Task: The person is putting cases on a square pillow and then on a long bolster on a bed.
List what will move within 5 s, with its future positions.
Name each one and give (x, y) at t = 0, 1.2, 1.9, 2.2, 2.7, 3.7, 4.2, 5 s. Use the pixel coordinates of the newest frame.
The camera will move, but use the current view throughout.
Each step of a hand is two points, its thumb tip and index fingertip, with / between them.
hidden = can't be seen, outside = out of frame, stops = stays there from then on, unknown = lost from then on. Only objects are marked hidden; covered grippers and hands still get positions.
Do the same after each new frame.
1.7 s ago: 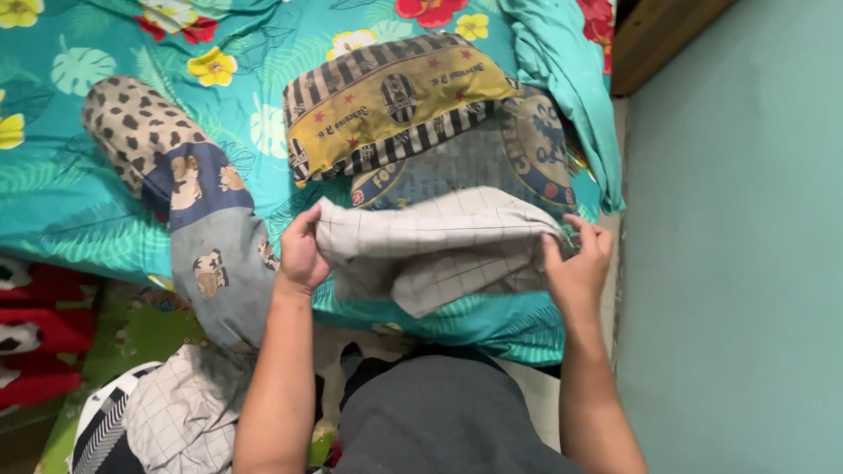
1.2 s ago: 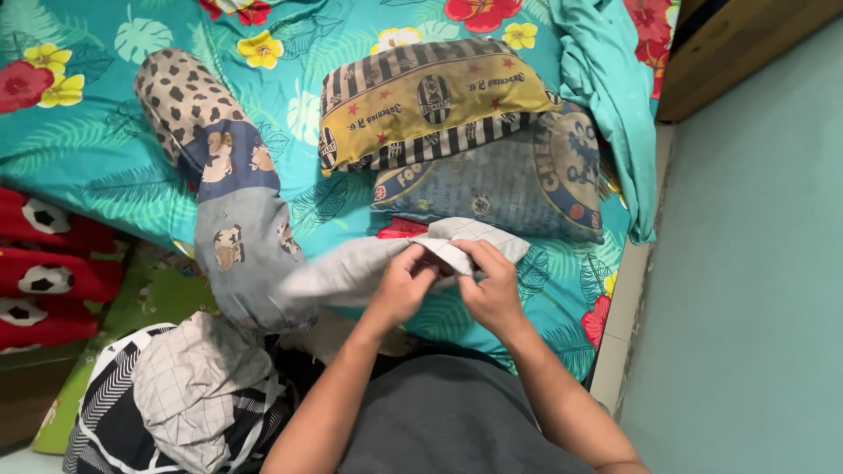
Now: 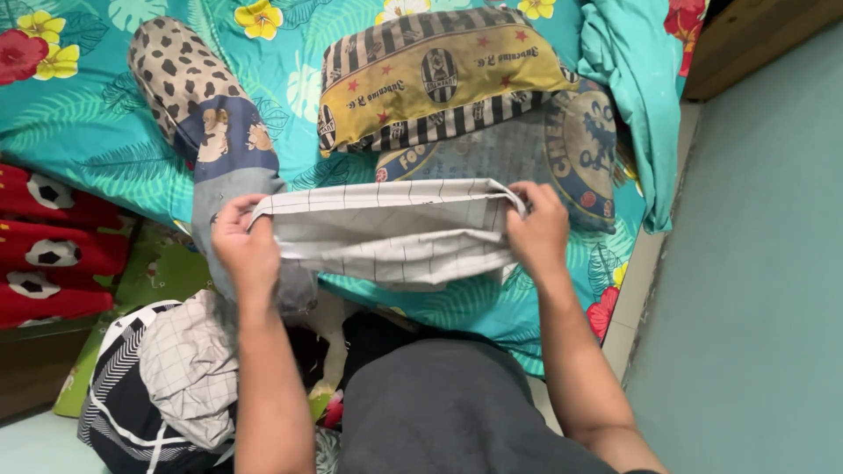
white grid-patterned pillowcase: (390, 234) (209, 170) (278, 172) (287, 177) (281, 214) (323, 188) (333, 218) (354, 141)
yellow and black-striped Juventus pillow: (440, 79) (440, 79) (440, 79) (435, 68) (403, 121) (399, 264) (416, 255) (402, 284)
left hand: (265, 206)/(263, 197) (203, 171)/(111, 101) (233, 144)/(227, 138) (237, 146)/(234, 141) (275, 129)/(271, 114) (363, 156)/(353, 153) (343, 151)/(343, 148) (373, 104)/(350, 98)
right hand: (514, 203)/(512, 189) (253, 157)/(245, 142) (366, 125)/(378, 142) (375, 103)/(376, 110) (484, 102)/(476, 80) (351, 275)/(344, 257) (431, 177)/(421, 182) (364, 232)/(369, 200)

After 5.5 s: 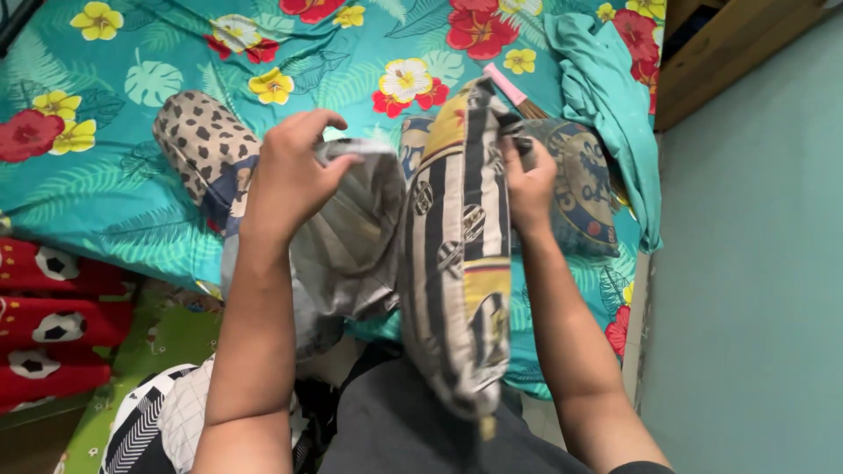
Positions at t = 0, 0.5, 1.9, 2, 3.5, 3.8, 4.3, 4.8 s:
white grid-patterned pillowcase: (348, 226) (418, 200) (375, 192) (366, 185) (402, 172) (415, 156) (422, 152) (384, 169)
yellow and black-striped Juventus pillow: (458, 250) (389, 333) (369, 285) stops
left hand: (358, 152)/(339, 129) (399, 200)/(409, 178) (350, 192)/(358, 165) (333, 180)/(342, 148) (294, 139)/(299, 120) (282, 104)/(291, 94) (308, 141)/(310, 130) (301, 134)/(295, 162)
right hand: (497, 149)/(498, 150) (382, 257)/(394, 231) (395, 181)/(403, 170) (397, 172)/(403, 160) (532, 133)/(531, 114) (554, 105)/(551, 114) (554, 80)/(551, 70) (493, 142)/(494, 151)

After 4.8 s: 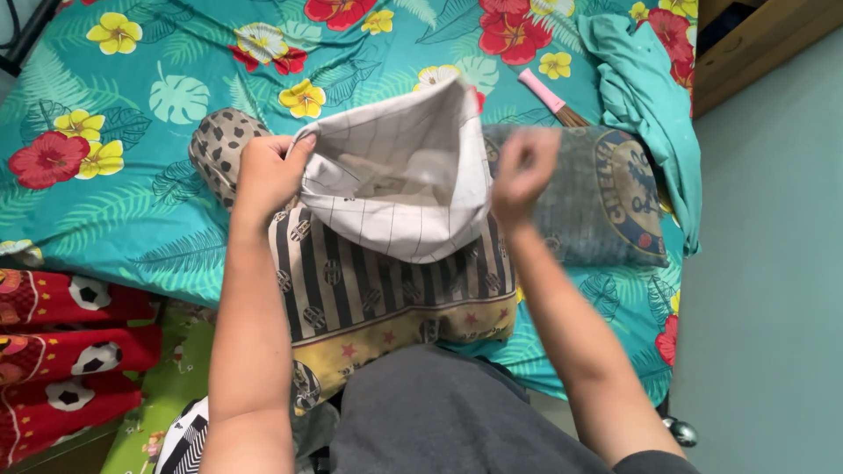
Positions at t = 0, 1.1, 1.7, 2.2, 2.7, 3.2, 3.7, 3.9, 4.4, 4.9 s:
white grid-patterned pillowcase: (398, 171) (403, 198) (376, 135) (349, 104) (389, 192) (352, 190) (415, 188) (445, 173) (486, 155) (458, 181)
yellow and black-striped Juventus pillow: (393, 296) (410, 291) (432, 301) (593, 263) (565, 244) (469, 282) (458, 276) (482, 282) (486, 266) (482, 266)
left hand: (313, 139)/(309, 167) (325, 170)/(323, 180) outside outside (464, 105)/(457, 90) (496, 189)/(514, 188) (516, 279)/(510, 278) (459, 228)/(472, 213) (407, 212)/(414, 194) (454, 249)/(457, 210)
right hand: (509, 139)/(510, 148) (341, 294)/(337, 258) (473, 336)/(478, 315) (637, 292)/(646, 268) (578, 272)/(601, 244) (472, 296)/(489, 275) (490, 230)/(496, 232) (503, 212)/(505, 203) (583, 196)/(587, 183) (542, 217)/(547, 201)

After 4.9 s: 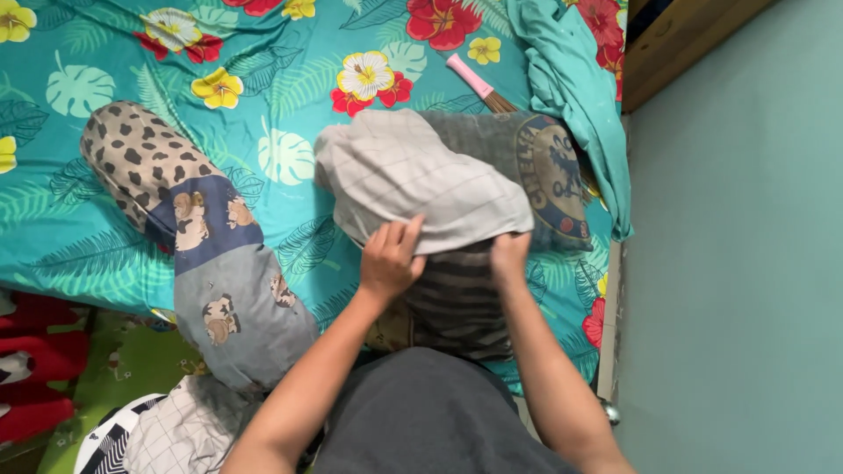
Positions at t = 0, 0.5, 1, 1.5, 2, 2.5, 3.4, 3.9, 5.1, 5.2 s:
white grid-patterned pillowcase: (419, 184) (401, 197) (436, 194) (455, 198) (461, 218) (447, 205) (446, 197) (437, 172) (400, 205) (405, 207)
yellow and black-striped Juventus pillow: (445, 270) (414, 276) (440, 279) (448, 280) (458, 289) (449, 281) (440, 280) (433, 274) (404, 289) (405, 289)
left hand: (418, 252)/(419, 214) (495, 310)/(496, 305) (364, 225)/(357, 217) (402, 240)/(403, 221) (414, 318)/(414, 308) (415, 280)/(414, 272) (501, 295)/(507, 282) (353, 234)/(367, 221) (466, 285)/(466, 279) (476, 306)/(477, 301)
right hand: (503, 216)/(508, 199) (449, 236)/(460, 216) (483, 205)/(480, 181) (524, 206)/(515, 189) (498, 240)/(499, 218) (489, 288)/(525, 276) (468, 275)/(468, 269) (492, 253)/(485, 244) (446, 286)/(444, 270) (450, 277)/(448, 262)

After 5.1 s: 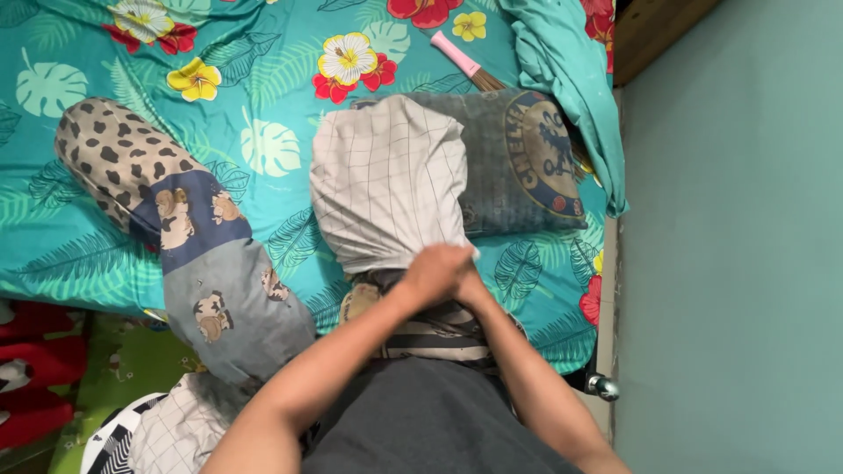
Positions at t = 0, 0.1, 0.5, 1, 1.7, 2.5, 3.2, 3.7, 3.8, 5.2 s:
white grid-patterned pillowcase: (393, 184) (398, 187) (431, 176) (445, 184) (431, 190) (434, 156) (410, 174) (411, 171) (407, 174) (438, 190)
yellow and black-striped Juventus pillow: (402, 270) (403, 270) (427, 275) (438, 276) (445, 289) (419, 271) (425, 274) (423, 276) (431, 283) (433, 302)
left hand: (464, 263)/(464, 258) (475, 285)/(475, 280) (422, 256)/(429, 244) (354, 262)/(366, 244) (386, 264)/(391, 248) (357, 219)/(359, 213) (378, 265)/(370, 244) (420, 280)/(422, 252) (425, 274)/(431, 250) (363, 317)/(373, 301)
right hand: (445, 266)/(442, 249) (448, 257)/(445, 241) (464, 205)/(459, 189) (520, 214)/(507, 201) (393, 310)/(408, 293) (443, 233)/(454, 211) (411, 267)/(404, 240) (463, 284)/(469, 288) (464, 284)/(467, 289) (483, 210)/(479, 196)

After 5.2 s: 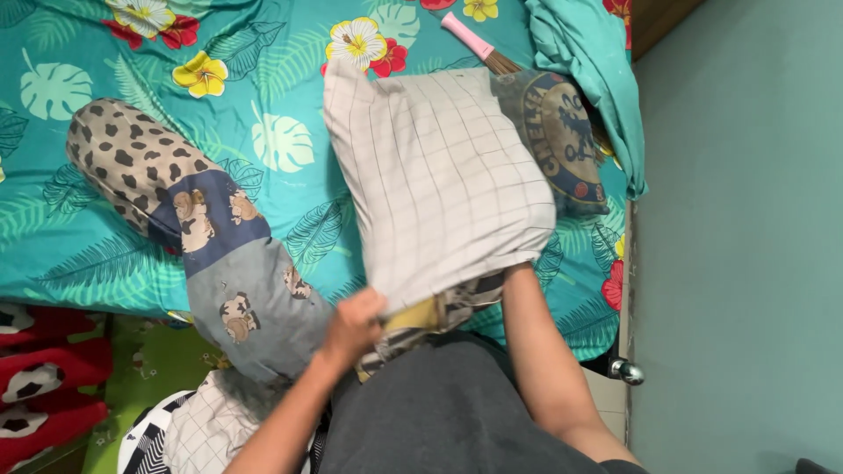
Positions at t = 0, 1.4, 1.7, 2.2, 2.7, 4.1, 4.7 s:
white grid-patterned pillowcase: (441, 184) (428, 173) (432, 182) (474, 155) (540, 171) (594, 161) (614, 215)
yellow and black-striped Juventus pillow: (441, 296) (441, 296) (434, 306) (446, 257) (479, 250) (531, 248) (527, 251)
left hand: (371, 318)/(380, 302) (363, 277)/(367, 264) (335, 230)/(323, 216) (359, 240)/(341, 228) (406, 188)/(400, 172) (487, 188)/(512, 157) (551, 158)/(571, 141)
right hand: (489, 201)/(483, 185) (397, 274)/(394, 254) (450, 265)/(448, 244) (485, 228)/(486, 206) (572, 195)/(576, 173) (557, 232)/(646, 185) (476, 316)/(503, 302)

